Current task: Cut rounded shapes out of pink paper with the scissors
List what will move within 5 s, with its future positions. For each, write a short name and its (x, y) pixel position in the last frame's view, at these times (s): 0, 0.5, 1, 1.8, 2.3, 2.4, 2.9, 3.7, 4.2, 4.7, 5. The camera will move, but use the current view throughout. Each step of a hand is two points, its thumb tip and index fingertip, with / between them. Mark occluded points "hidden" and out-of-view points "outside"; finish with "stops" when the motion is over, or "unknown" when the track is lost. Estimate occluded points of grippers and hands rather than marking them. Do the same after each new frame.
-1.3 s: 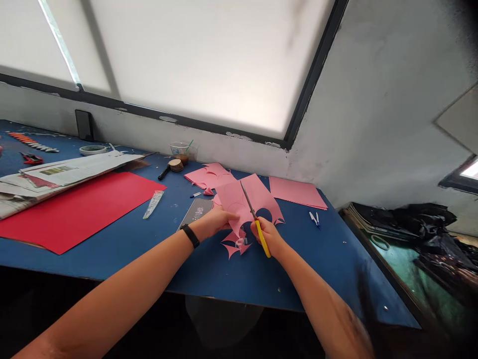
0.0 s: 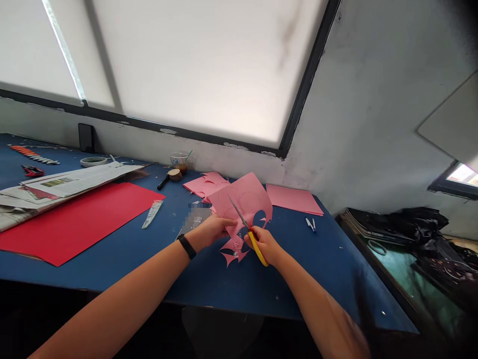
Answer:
yellow and red handled scissors: (249, 231) (248, 232) (247, 232) (257, 223) (260, 216) (258, 216) (253, 222) (251, 223) (250, 226) (252, 223) (250, 227)
pink paper sheet with traced circles and cutouts: (242, 200) (243, 200) (243, 199) (235, 204) (228, 204) (224, 202) (201, 189) (211, 191) (210, 193) (207, 192) (207, 197)
left hand: (240, 225)/(234, 222) (239, 226)/(237, 219) (240, 224)/(239, 217) (245, 222)/(235, 223) (241, 219)/(233, 219) (236, 215)/(230, 214) (221, 196)/(216, 199) (231, 213)/(225, 205) (229, 212)/(222, 211) (229, 212)/(223, 212) (230, 204)/(231, 205)

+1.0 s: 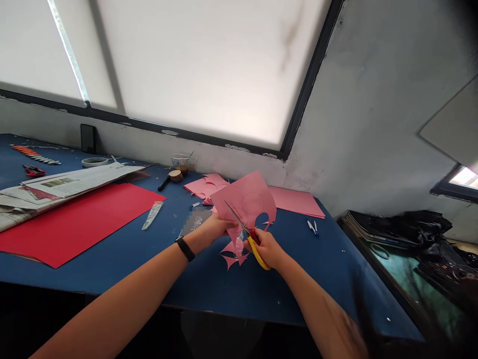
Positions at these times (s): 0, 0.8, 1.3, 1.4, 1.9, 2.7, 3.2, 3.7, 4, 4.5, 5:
yellow and red handled scissors: (248, 234) (258, 225) (260, 218) (259, 218) (253, 224) (252, 225) (251, 228) (252, 225) (251, 229) (247, 231) (244, 234)
pink paper sheet with traced circles and cutouts: (244, 200) (236, 206) (228, 206) (224, 203) (201, 191) (212, 192) (210, 195) (208, 194) (208, 198) (207, 200) (205, 205)
left hand: (241, 226)/(239, 219) (246, 224)/(235, 226) (241, 221)/(233, 221) (237, 217)/(230, 216) (221, 198)/(217, 201) (232, 215)/(226, 207) (230, 214)/(223, 213) (229, 213)/(223, 214) (230, 205)/(231, 207) (229, 201)/(229, 202) (228, 201)/(229, 203)
right hand: (241, 243)/(251, 243) (249, 230)/(256, 234) (252, 224)/(262, 230) (252, 224)/(261, 229) (249, 235)/(258, 235) (245, 230)/(253, 234) (242, 236)/(254, 236) (244, 232)/(254, 236) (245, 235)/(253, 239) (239, 243)/(250, 245) (239, 242)/(246, 251)

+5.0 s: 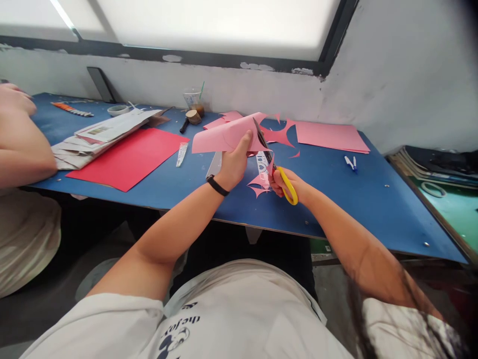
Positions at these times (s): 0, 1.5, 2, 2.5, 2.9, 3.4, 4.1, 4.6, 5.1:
left hand: (252, 128)/(253, 134) (253, 129)/(258, 140) (253, 129)/(261, 139) (252, 128)/(260, 142) (255, 128)/(258, 146) (252, 124)/(258, 144) (256, 127)/(257, 144) (257, 129)/(256, 146) (250, 123)/(252, 142)
right hand: (268, 170)/(275, 183) (264, 170)/(270, 179) (259, 172)/(270, 178) (259, 168)/(271, 177) (259, 164)/(272, 175) (258, 170)/(274, 178) (266, 172)/(276, 183) (270, 171)/(277, 182) (271, 170)/(279, 182)

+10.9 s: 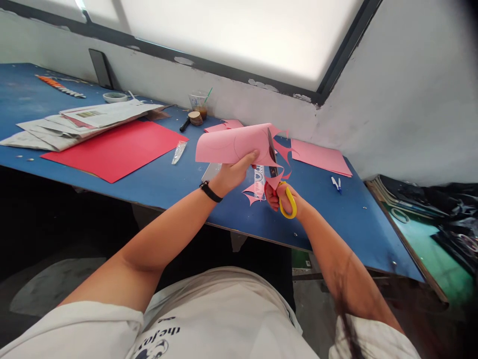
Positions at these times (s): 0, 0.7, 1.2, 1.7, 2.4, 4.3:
right hand: (280, 184)/(273, 196) (279, 186)/(274, 195) (277, 186)/(273, 194) (276, 185)/(272, 192) (275, 185)/(273, 193) (266, 184)/(272, 192)

